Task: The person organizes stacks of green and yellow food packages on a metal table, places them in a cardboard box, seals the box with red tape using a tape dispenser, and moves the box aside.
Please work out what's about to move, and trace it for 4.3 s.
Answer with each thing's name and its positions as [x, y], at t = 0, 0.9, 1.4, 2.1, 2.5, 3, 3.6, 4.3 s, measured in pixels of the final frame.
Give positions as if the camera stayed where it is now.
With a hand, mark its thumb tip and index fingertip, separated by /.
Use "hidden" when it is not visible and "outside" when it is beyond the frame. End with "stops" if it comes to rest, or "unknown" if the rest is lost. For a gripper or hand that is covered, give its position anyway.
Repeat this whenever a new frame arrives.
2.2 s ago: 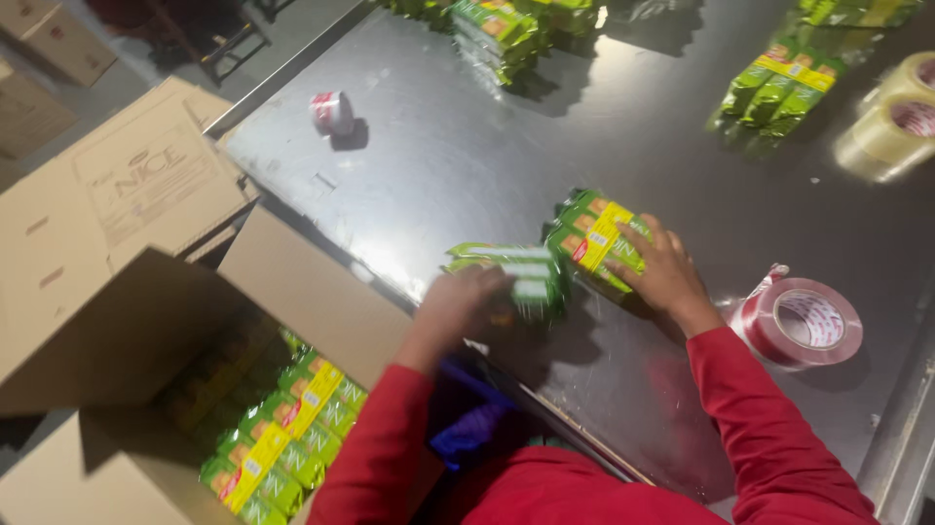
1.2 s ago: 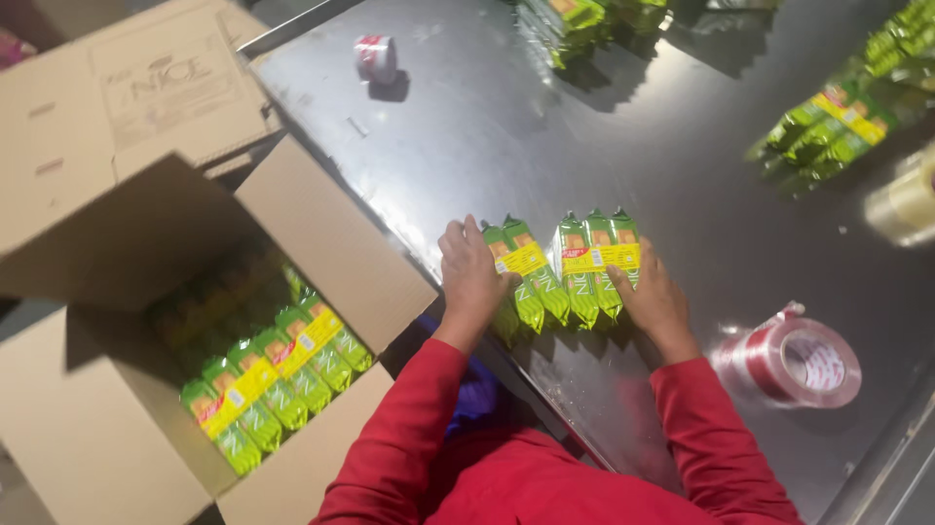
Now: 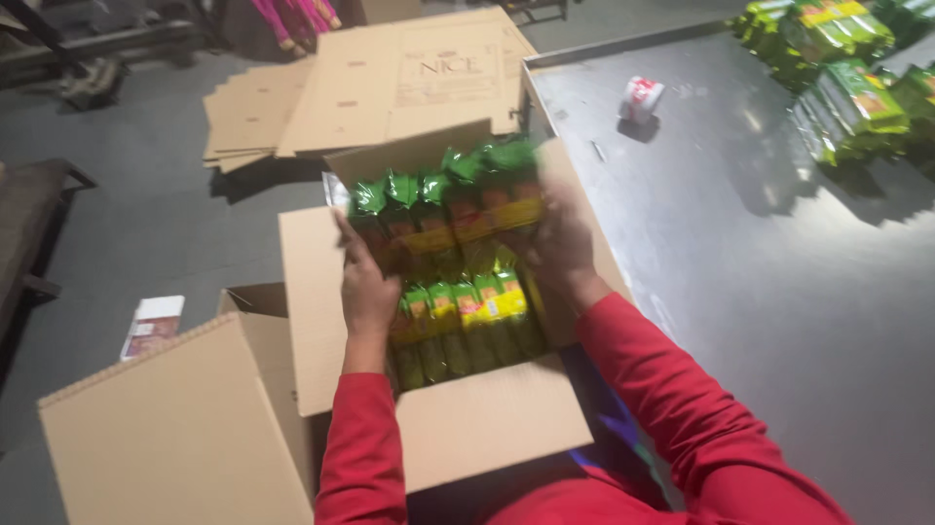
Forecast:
green and yellow biscuit bundle: [494, 197] [467, 230] stops
green and yellow biscuit bundle: hidden hidden [859, 348] [725, 338] [735, 351] [644, 306] [419, 322] [419, 322]
green and yellow biscuit bundle: hidden hidden outside [877, 354] [827, 398] [822, 334] [502, 309] [502, 309]
left hand: [400, 259]/[340, 212] [451, 287]/[427, 272] [512, 257]/[499, 226] [731, 351]/[726, 297] [736, 360]/[736, 284] [605, 346]/[579, 288] [420, 356]/[375, 307] [787, 393]/[805, 353]
right hand: [503, 234]/[542, 185] [470, 285]/[481, 262] [872, 320]/outside [859, 388]/[869, 365] [844, 406]/[895, 378] [759, 376]/[876, 358] [544, 317]/[550, 275] outside

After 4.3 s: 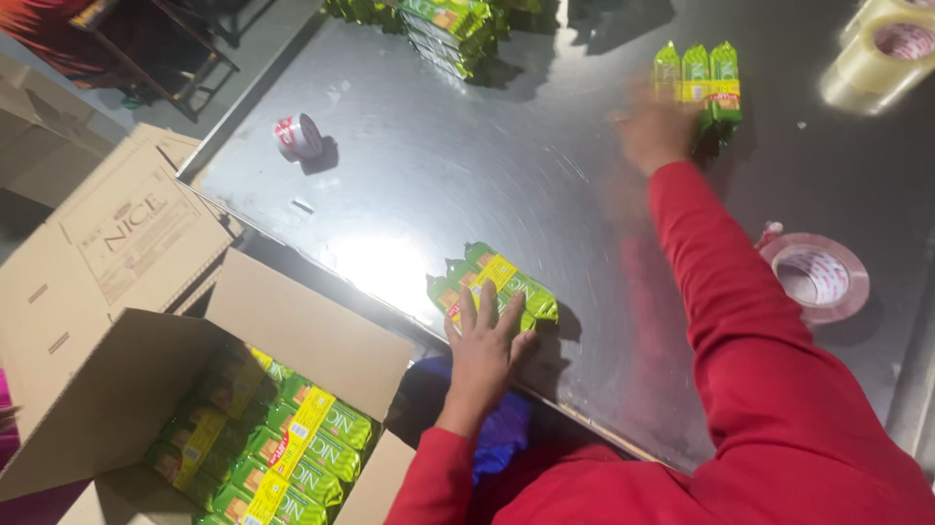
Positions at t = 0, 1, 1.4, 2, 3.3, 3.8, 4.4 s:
cardboard box: [241, 423] [241, 423] [241, 423] [245, 481] [217, 510] [245, 477] [221, 484]
green and yellow biscuit bundle: [494, 296] [503, 334] outside outside outside hidden hidden
green and yellow biscuit bundle: [698, 90] [592, 283] [298, 293] [251, 405] [251, 405] hidden hidden
left hand: [529, 330]/[516, 288] [510, 351]/[466, 300] [226, 465]/[114, 508] [190, 521]/[133, 523] [249, 515]/[223, 499] [213, 481]/[174, 459] [223, 466]/[200, 436]
right hand: [618, 119]/[634, 97] [569, 273]/[612, 211] [254, 414]/[290, 343] [160, 415]/[119, 384] [219, 524]/[196, 480] [315, 373]/[307, 328] outside/[230, 507]

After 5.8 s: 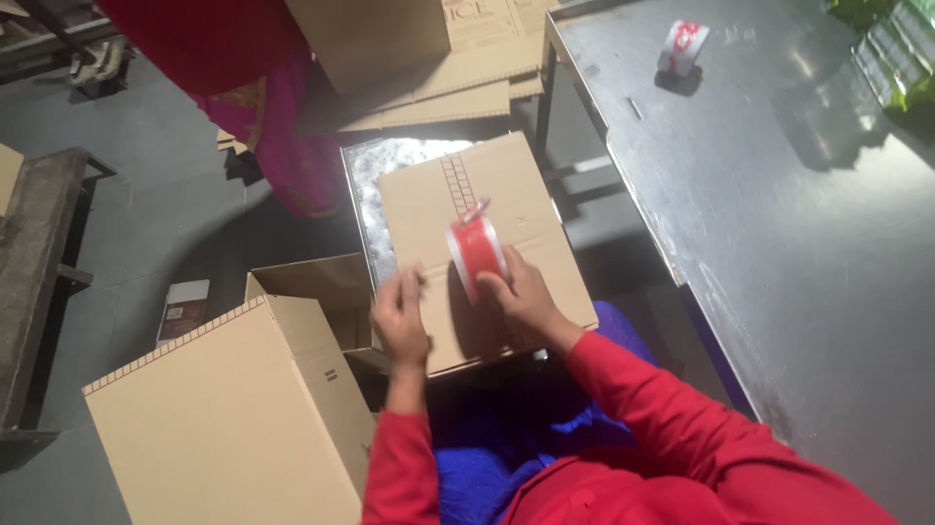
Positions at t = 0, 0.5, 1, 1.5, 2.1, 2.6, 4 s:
large red tape roll: [476, 258] [486, 272] [479, 262] [473, 127] [499, 143] [520, 260] [502, 388]
left hand: [428, 278]/[431, 270] [501, 237]/[489, 230] [476, 238]/[467, 232] [448, 142]/[438, 135] [408, 198]/[407, 177] [468, 331]/[464, 311] [499, 360]/[475, 359]
right hand: [481, 273]/[485, 251] [486, 293]/[494, 267] [480, 299]/[486, 276] [469, 213]/[480, 177] [464, 203]/[474, 175] [492, 257]/[498, 241] [521, 379]/[529, 373]

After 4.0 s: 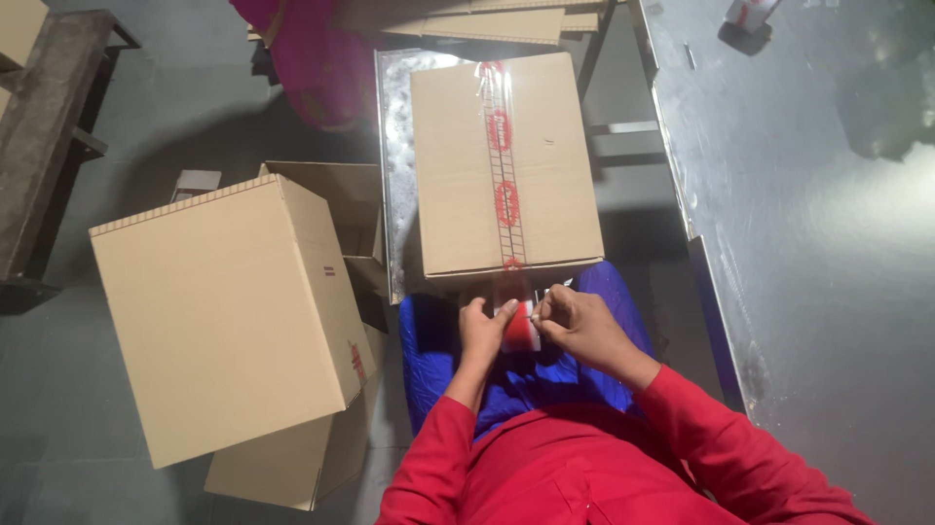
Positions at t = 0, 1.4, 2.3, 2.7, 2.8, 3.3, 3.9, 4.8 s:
cardboard box: [503, 168] [503, 168] [503, 168] [526, 189] [512, 174] outside [464, 17] outside
cardboard box: [226, 321] [226, 321] [226, 321] [226, 321] [226, 321] [226, 321] [226, 321] [251, 224]
large red tape roll: [517, 325] [601, 354] outside outside stops
left hand: [511, 303]/[487, 298] [585, 348]/[593, 339] [605, 318]/[611, 298] [490, 312]/[484, 264] [465, 302]/[474, 253] [421, 98]/[435, 43] [437, 191]/[399, 137] [247, 392]/[262, 366]
right hand: [536, 321]/[545, 317] [623, 365]/[629, 335] [879, 396]/outside [562, 310]/[579, 270] [553, 286]/[562, 256] [533, 94]/[516, 54] [517, 98]/[504, 49] [380, 502]/[376, 462]

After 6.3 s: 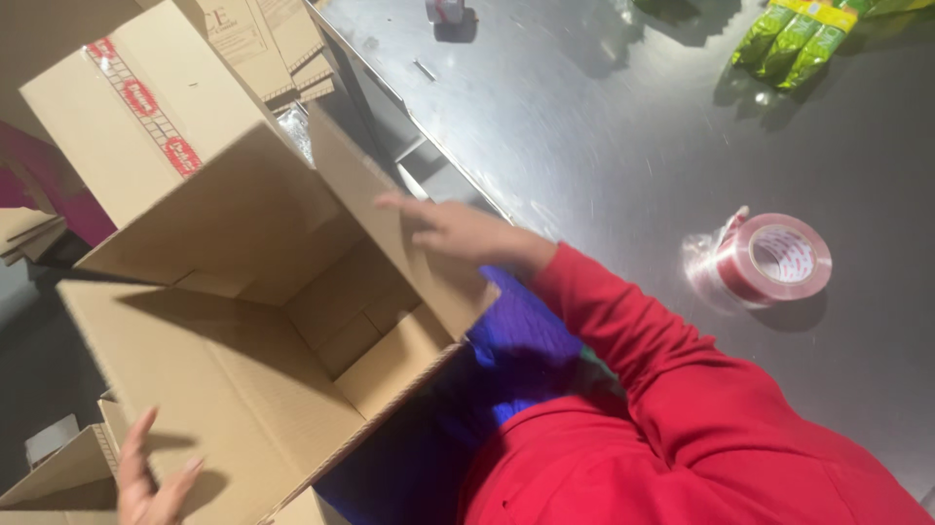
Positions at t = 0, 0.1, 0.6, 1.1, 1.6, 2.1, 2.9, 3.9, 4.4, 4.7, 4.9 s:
cardboard box: [278, 328] [268, 323] [312, 284] [302, 279] [296, 276] [285, 293] [285, 273] stops
large red tape roll: [771, 260] [771, 260] [771, 260] [771, 260] [771, 260] [771, 260] [536, 89] [515, 70] stops
green and yellow biscuit bundle: hidden hidden outside outside outside outside outside outside [726, 38] hidden hidden
left hand: [239, 446]/[199, 388] [250, 452]/[215, 402] [276, 397]/[249, 365] [301, 367]/[292, 332] [286, 355]/[290, 318] [409, 395]/[388, 362] [598, 305]/[607, 260] [636, 237]/[641, 216] [625, 247]/[641, 220] [628, 234]/[634, 214] [642, 226]/[639, 213]
right hand: [430, 247]/[389, 203] [439, 238]/[409, 198] [442, 258]/[425, 237] [441, 432]/[400, 424] [458, 424]/[428, 424] [582, 291]/[568, 268] [542, 109]/[545, 75] outside [766, 43]/outside outside outside

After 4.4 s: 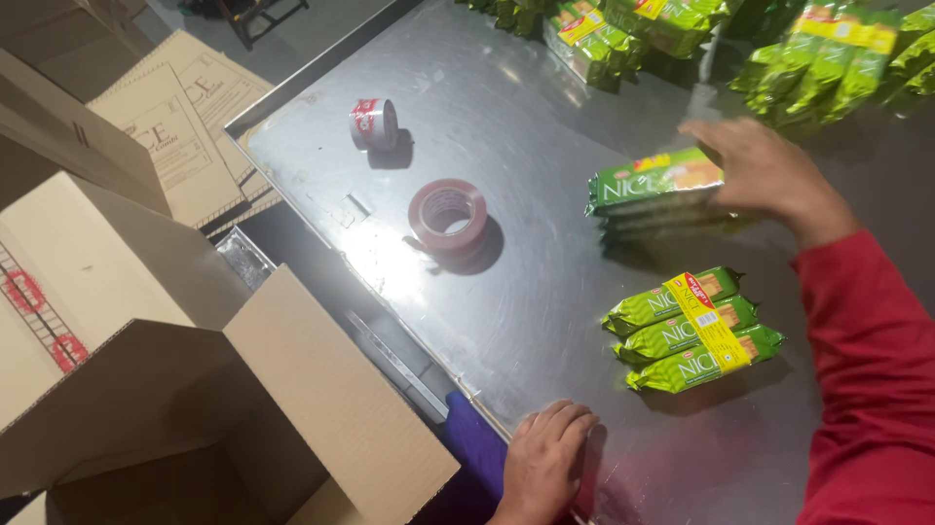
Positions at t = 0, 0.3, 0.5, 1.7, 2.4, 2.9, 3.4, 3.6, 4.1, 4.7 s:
green and yellow biscuit bundle: [691, 330] [691, 330] [691, 330] [697, 405] [623, 419] [419, 474] [296, 516] stops
green and yellow biscuit bundle: [660, 190] hidden hidden [820, 310] [730, 420] [586, 411] [348, 479] stops
green and yellow biscuit bundle: [672, 20] outside [605, 37] [653, 241] [653, 241] [653, 241] [653, 241] [653, 241] [651, 268] [548, 364]
green and yellow biscuit bundle: [592, 41] [592, 41] [598, 12] [669, 122] [669, 122] [669, 122] [669, 122] [669, 122] [669, 122] [676, 101]
left hand: [578, 447]/[592, 418] [581, 433]/[583, 412] [594, 427]/[588, 413] [669, 473]/[710, 447] [621, 483]/[580, 425] outside outside outside outside [588, 516]/[581, 450]
right hand: [704, 196]/[683, 123] [648, 16]/outside [605, 35]/[604, 12] [811, 400]/[826, 352] [743, 441]/[792, 413] outside outside/[296, 515] [384, 501]/[366, 462] [588, 336]/[621, 283] [627, 155]/[659, 101]

